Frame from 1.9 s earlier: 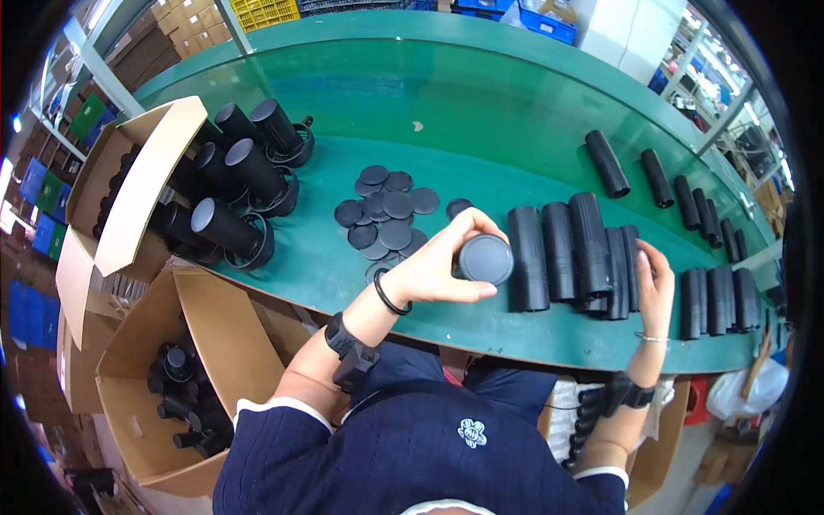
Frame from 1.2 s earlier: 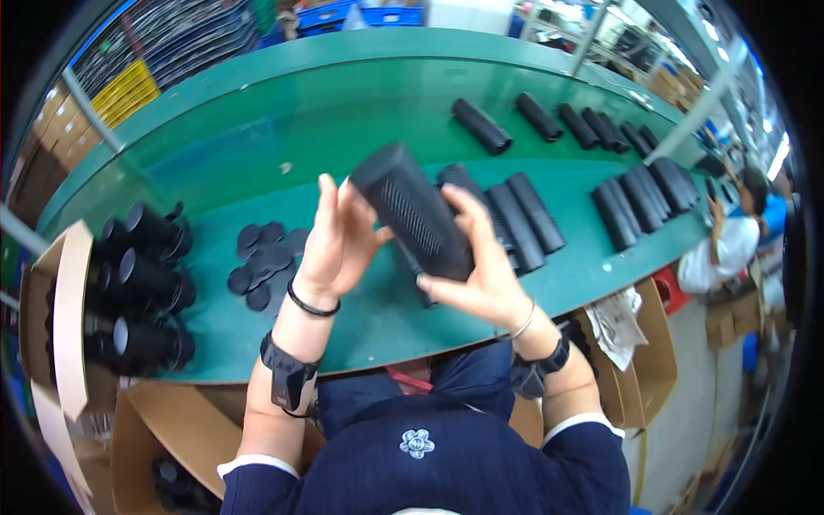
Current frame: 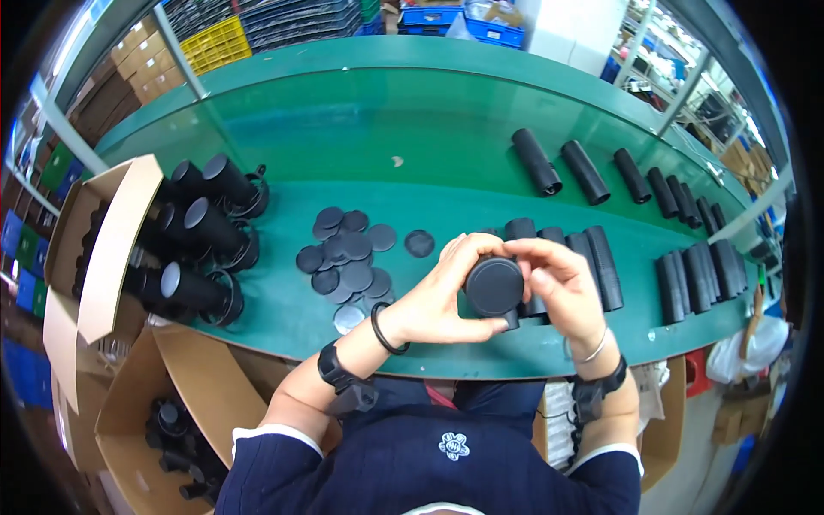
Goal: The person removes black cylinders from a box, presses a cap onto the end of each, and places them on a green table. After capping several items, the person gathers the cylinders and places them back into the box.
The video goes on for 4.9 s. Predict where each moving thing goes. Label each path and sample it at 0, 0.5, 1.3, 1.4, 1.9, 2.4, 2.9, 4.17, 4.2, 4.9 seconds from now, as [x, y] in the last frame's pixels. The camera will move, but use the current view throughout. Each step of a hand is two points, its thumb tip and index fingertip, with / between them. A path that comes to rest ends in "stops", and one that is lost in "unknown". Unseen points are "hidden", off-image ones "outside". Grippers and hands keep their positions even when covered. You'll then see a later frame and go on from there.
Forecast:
black cylinder: [494, 286] [429, 270] [504, 148] [559, 164] stops
black cylinder: [520, 234] [520, 234] [464, 266] [460, 272] [422, 276] [457, 155] stops
black cylinder: [551, 238] [551, 238] [551, 238] [551, 238] [551, 238] [551, 238] [503, 274] [457, 298] [452, 295] [419, 143]
left hand: [496, 318]/[508, 252] [428, 276]/[444, 226] [473, 295]/[477, 240] [471, 301]/[475, 248] [417, 271]/[442, 239] [387, 230]/[413, 216] [451, 258]/[457, 239] [429, 285]/[461, 243] [426, 281]/[455, 241] [434, 276]/[415, 233]
right hand: [530, 272]/[512, 241] [476, 316]/[476, 240] [502, 164]/[503, 154] [493, 191]/[486, 194] [476, 301]/[471, 251] [464, 170]/[479, 147] [509, 259]/[524, 197] [493, 318]/[497, 272] [495, 313]/[496, 268] [426, 156]/[439, 134]

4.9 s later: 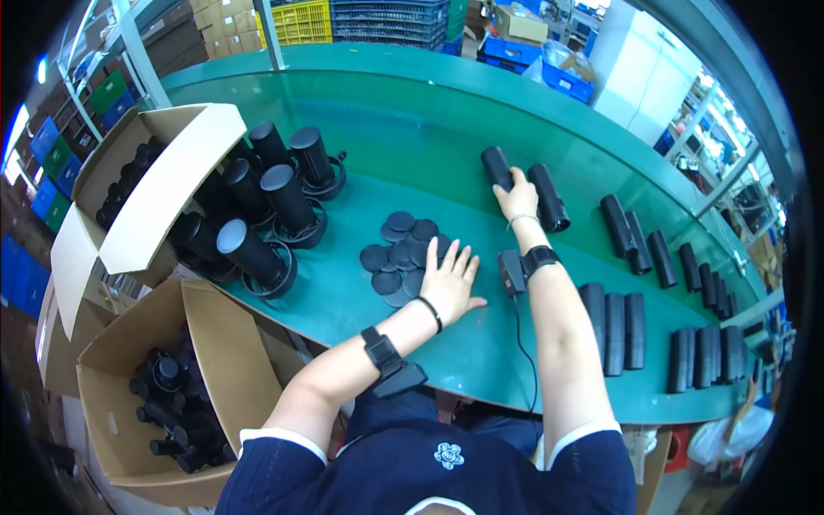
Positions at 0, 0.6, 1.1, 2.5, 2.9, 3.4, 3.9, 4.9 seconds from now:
black cylinder: [500, 174] [467, 167] stops
black cylinder: [594, 322] [587, 320] [553, 331] [511, 170] [613, 211] stops
black cylinder: [614, 333] [614, 333] [614, 333] [614, 333] [614, 333] [565, 304] [536, 326] [527, 307]
left hand: [484, 301]/[475, 256] [485, 288]/[484, 251] [528, 357]/[554, 308] [449, 227]/[430, 202] [454, 235]/[439, 208] [550, 323]/[553, 279] [536, 361]/[555, 315] [503, 269]/[529, 267]
right hand: [497, 187]/[513, 169] [578, 318]/[609, 275] [554, 340]/[554, 303] [509, 208]/[512, 173] [546, 211]/[562, 182] [556, 333]/[591, 279] [559, 341]/[558, 311] [518, 347]/[548, 307]

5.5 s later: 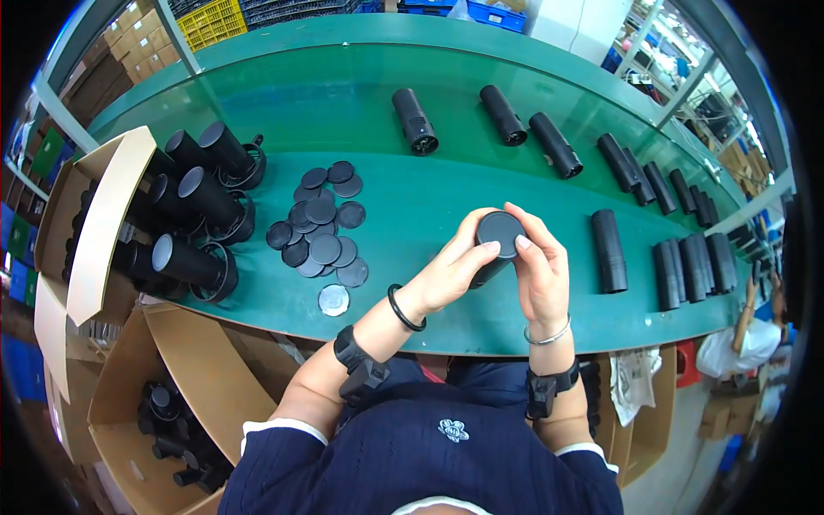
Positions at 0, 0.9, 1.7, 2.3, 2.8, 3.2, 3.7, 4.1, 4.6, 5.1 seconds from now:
black cylinder: [494, 245] [589, 138] [629, 169] stops
black cylinder: [609, 251] [609, 251] [568, 247] [520, 268] [531, 263] [511, 267] [494, 268] [489, 266] stops
left hand: [493, 242]/[500, 215] [476, 218]/[465, 190] [516, 260]/[518, 227] [522, 285]/[517, 240] [524, 293]/[522, 226] [510, 296]/[509, 231] [497, 301]/[496, 232] [486, 299]/[487, 232] [486, 290]/[490, 230] [494, 295]/[491, 228]
right hand: [518, 241]/[509, 208] [580, 176]/[603, 150] [567, 269]/[587, 213] [524, 273]/[514, 241] [542, 271]/[540, 235] [524, 283]/[526, 229] [510, 281]/[507, 236] [499, 283]/[498, 235] [478, 297]/[499, 229] [504, 272]/[499, 226]

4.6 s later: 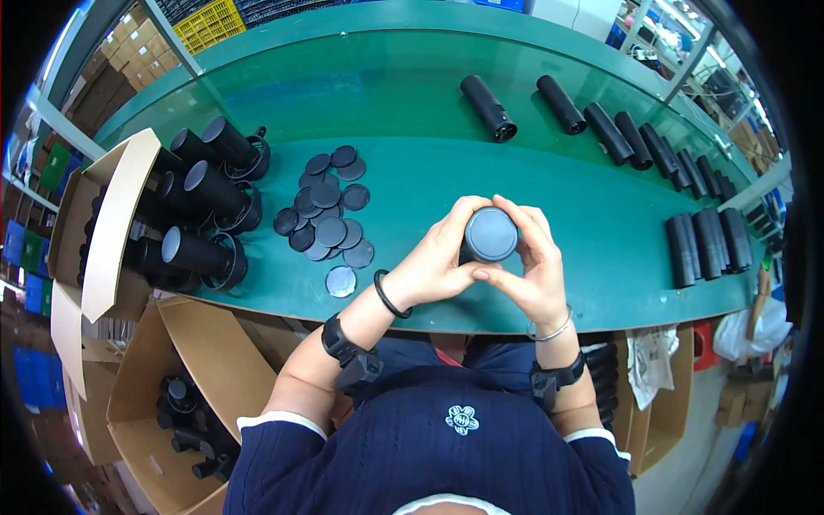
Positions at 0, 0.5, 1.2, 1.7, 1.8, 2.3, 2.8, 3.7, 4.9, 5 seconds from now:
black cylinder: [489, 236] [491, 233] [488, 241] [491, 233] [498, 235] [550, 108] [576, 110] [647, 141] stops
left hand: [492, 265]/[491, 203] [499, 269]/[493, 200] [493, 273]/[486, 202] [499, 265]/[492, 199] [501, 264]/[495, 199] [471, 206]/[456, 167] [462, 225]/[465, 212] [597, 381]/[604, 374] [589, 331]/[586, 318] [587, 335]/[584, 322]
right hand: [482, 271]/[500, 201] [507, 244]/[500, 198] [480, 270]/[496, 205] [504, 245]/[504, 195] [504, 244]/[504, 199] [556, 155]/[573, 120] [570, 117]/[579, 105] [535, 431]/[547, 426] [589, 420]/[592, 424] [591, 425]/[595, 432]

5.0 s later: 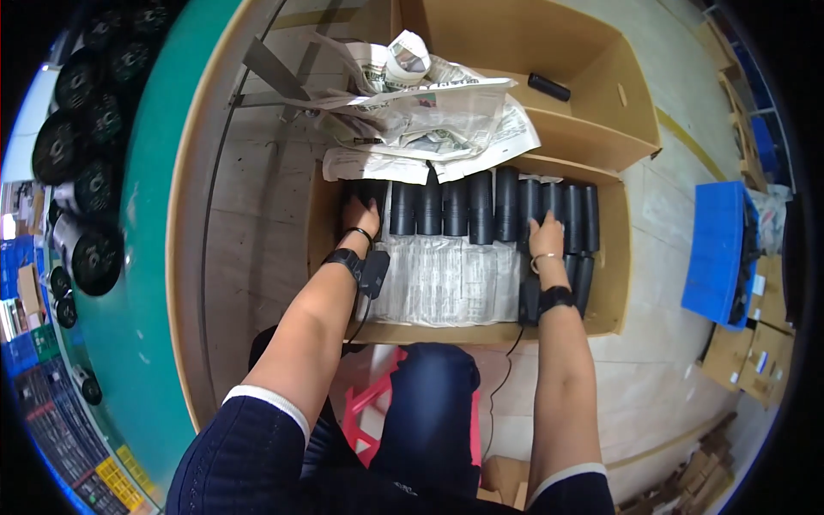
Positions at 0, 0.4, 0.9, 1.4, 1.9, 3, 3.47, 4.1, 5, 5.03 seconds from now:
black cylinder: [403, 207] [373, 209] [404, 208] [411, 213] [429, 221] outside outside outside outside outside
black cylinder: [429, 207] [429, 207] [442, 199] [441, 203] [455, 217] hidden outside outside stops
black cylinder: [455, 207] [455, 207] [478, 201] [470, 200] [484, 203] hidden hidden hidden hidden hidden
black cylinder: [480, 207] [480, 207] [500, 198] [496, 197] hidden hidden hidden outside stops
bunch of black cylinders: [528, 209] [503, 201] [493, 205] [485, 209] [486, 221] hidden [105, 482] [106, 422] [111, 417] [111, 417]
left hand: [375, 199]/[356, 197] [378, 203]/[358, 188] [421, 190]/[400, 177] [425, 187]/[425, 191] [435, 191]/[447, 201] outside/[163, 500] [112, 498]/[111, 479] [153, 493]/[158, 480] outside outside
right hand: [530, 222]/[546, 211] [525, 219]/[543, 198] [497, 206]/[512, 197] [500, 198]/[492, 203] [506, 212]/[488, 211] [221, 509]/[204, 419] [74, 429]/[95, 427] [104, 410]/[93, 352] outside outside

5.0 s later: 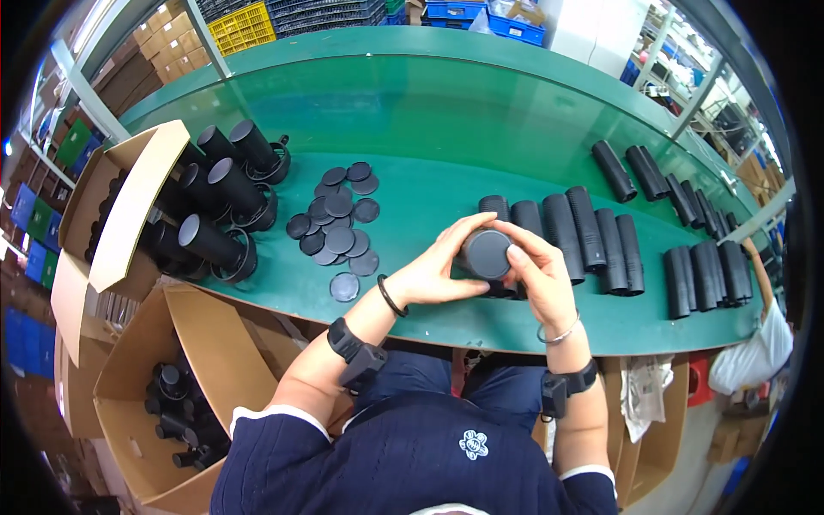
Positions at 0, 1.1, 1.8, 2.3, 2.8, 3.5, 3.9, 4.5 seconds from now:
black cylinder: [485, 255] [542, 143] [587, 146] stops
black cylinder: [494, 214] [480, 245] [468, 229] [464, 201] [536, 138] [547, 139] stops
black cylinder: [527, 220] [527, 220] [527, 220] [527, 220] [520, 247] [447, 193] [494, 122] [487, 121]
black cylinder: [563, 236] [563, 236] [563, 236] [563, 236] [563, 236] [563, 236] [563, 236] [537, 228]
left hand: [483, 282]/[490, 217] [480, 192]/[456, 179] [479, 255]/[481, 211] [405, 163]/[444, 152] [530, 240]/[514, 192] [394, 163]/[424, 154] [520, 217]/[519, 207] [525, 268]/[539, 216]
right hand: [518, 249]/[504, 226] [552, 180]/[568, 144] [507, 185]/[502, 189] [504, 246]/[497, 182] [535, 151]/[537, 132] [471, 248]/[462, 186] [503, 141]/[510, 120] [553, 237]/[541, 208]

